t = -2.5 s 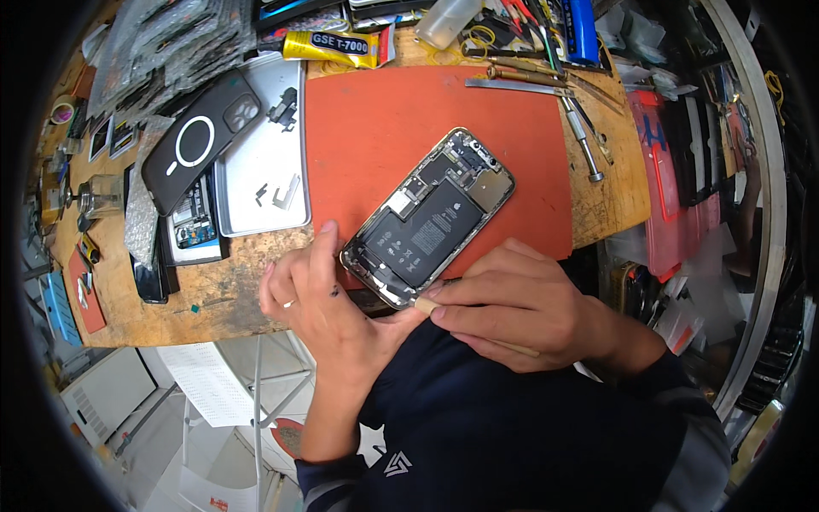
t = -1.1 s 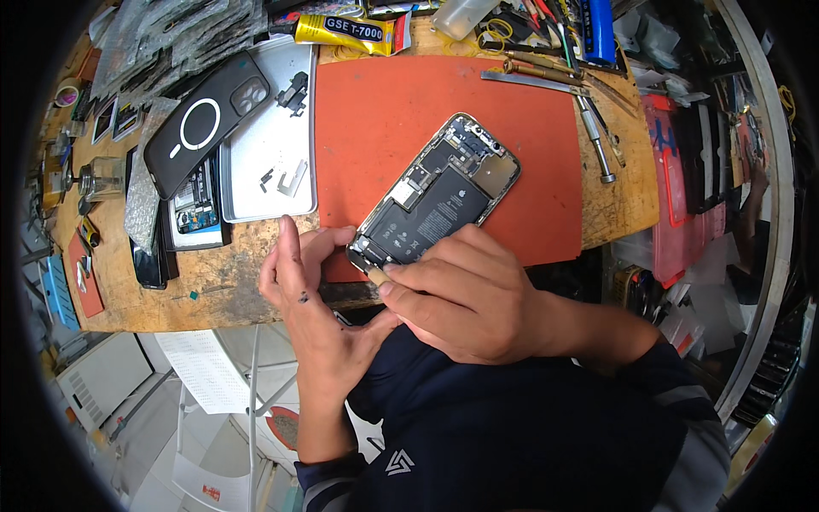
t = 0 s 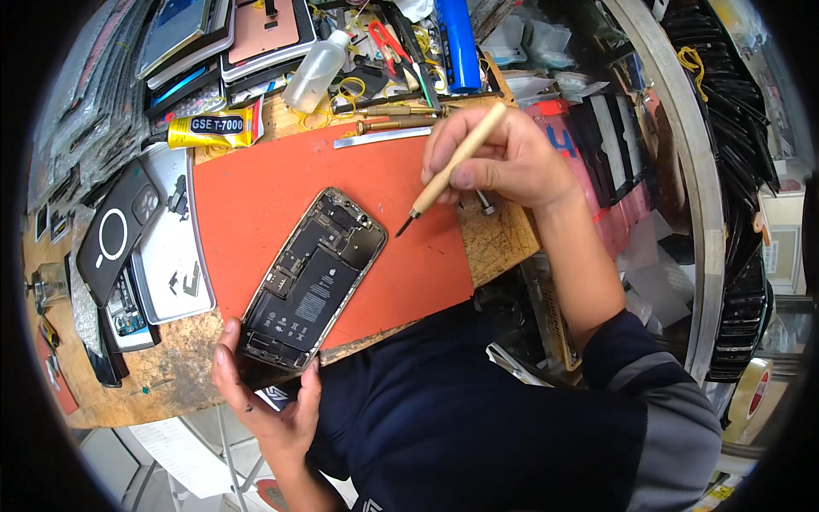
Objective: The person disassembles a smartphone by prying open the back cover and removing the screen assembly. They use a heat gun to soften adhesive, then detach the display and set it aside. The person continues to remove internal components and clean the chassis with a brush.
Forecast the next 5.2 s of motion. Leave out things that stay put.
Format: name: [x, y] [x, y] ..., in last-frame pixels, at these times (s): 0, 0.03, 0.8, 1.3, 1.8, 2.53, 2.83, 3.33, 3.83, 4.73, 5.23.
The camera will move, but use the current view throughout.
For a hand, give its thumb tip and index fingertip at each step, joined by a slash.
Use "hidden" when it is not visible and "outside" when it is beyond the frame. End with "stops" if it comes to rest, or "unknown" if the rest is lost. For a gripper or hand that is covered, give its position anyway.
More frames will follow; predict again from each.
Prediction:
wooden-handled scraper tool: [454, 164] [453, 159] [414, 179] [384, 221] [374, 136] [385, 137] stops
orange and white toothbrush: hidden hidden hidden hidden hidden hidden [309, 192] [351, 174] [395, 141] [420, 173] [440, 194]
left hand: [307, 364]/[214, 340] [306, 364]/[213, 340] [308, 361]/[205, 324] [323, 348]/[223, 310] unknown
right hand: [447, 179]/[432, 159] [447, 172]/[433, 155] [406, 198]/[397, 189] [392, 222]/[376, 223] [371, 125]/[370, 88] [399, 214]/[395, 23] [388, 192]/[370, 178] [386, 159]/[391, 148] [433, 132]/[439, 126] [457, 178]/[466, 172] [479, 203]/[489, 199]

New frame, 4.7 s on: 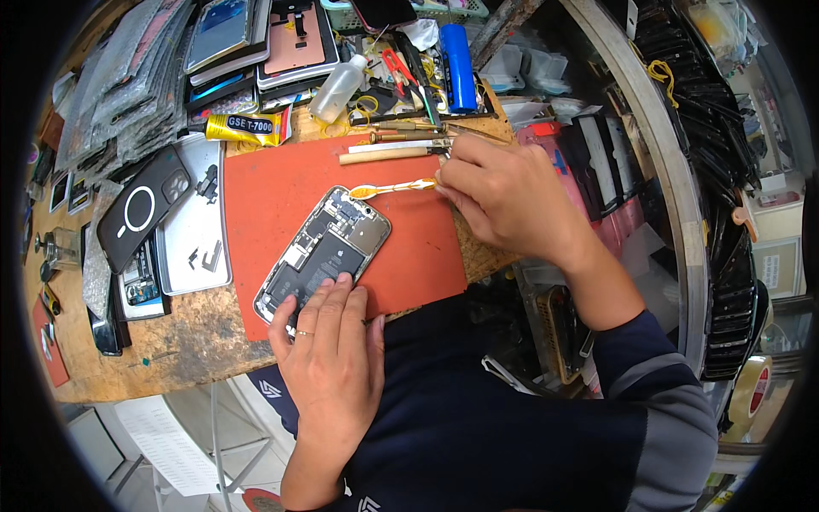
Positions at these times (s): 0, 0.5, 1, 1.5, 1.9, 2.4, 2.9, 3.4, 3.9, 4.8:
orange and white toothbrush: [420, 184] [436, 202] [453, 242] [412, 309] [387, 341] [324, 320] [396, 337] [300, 288] [305, 235] [392, 135]
left hand: [370, 323]/[358, 291] [373, 322]/[359, 288] [337, 347]/[271, 290] [312, 353]/[235, 300] [272, 369]/[217, 331] [238, 377]/[207, 354] [229, 372]/[216, 357] [312, 358]/[303, 336] [310, 360]/[303, 341] [300, 354]/[295, 342]
right hand: [451, 190]/[458, 184] [470, 210]/[479, 207] [482, 246]/[486, 240] [436, 320]/[441, 315] [409, 345]/[412, 338] [363, 331]/[368, 325] [429, 336]/[436, 325] [337, 269]/[324, 262] [336, 222]/[345, 212] [407, 138]/[403, 130]

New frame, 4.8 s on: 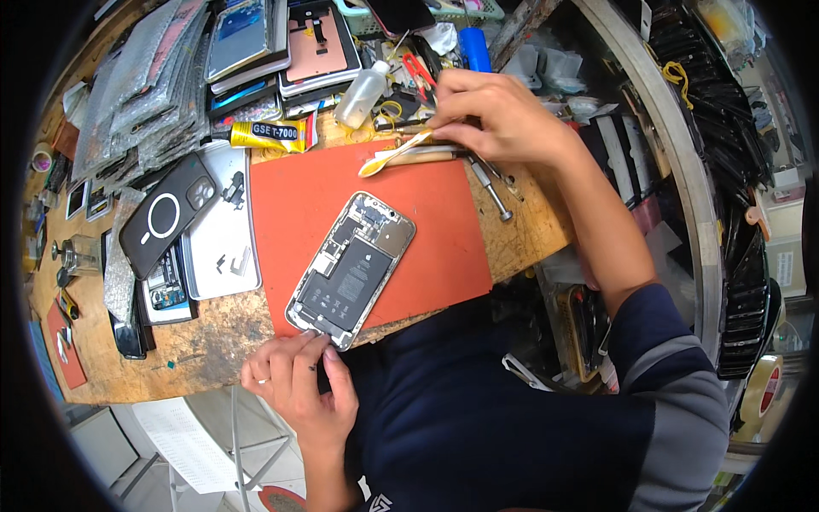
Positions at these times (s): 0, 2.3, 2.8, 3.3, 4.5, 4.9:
opened smartphone chassis: [351, 270] [351, 270] [347, 256] [384, 359] stops
orange and white toothbrush: [416, 141] [459, 126] [459, 126] [459, 126] hidden hidden
right hand: [430, 143]/[426, 135] [472, 322]/[472, 301] [314, 282]/[345, 249] [453, 337]/[460, 297] unknown

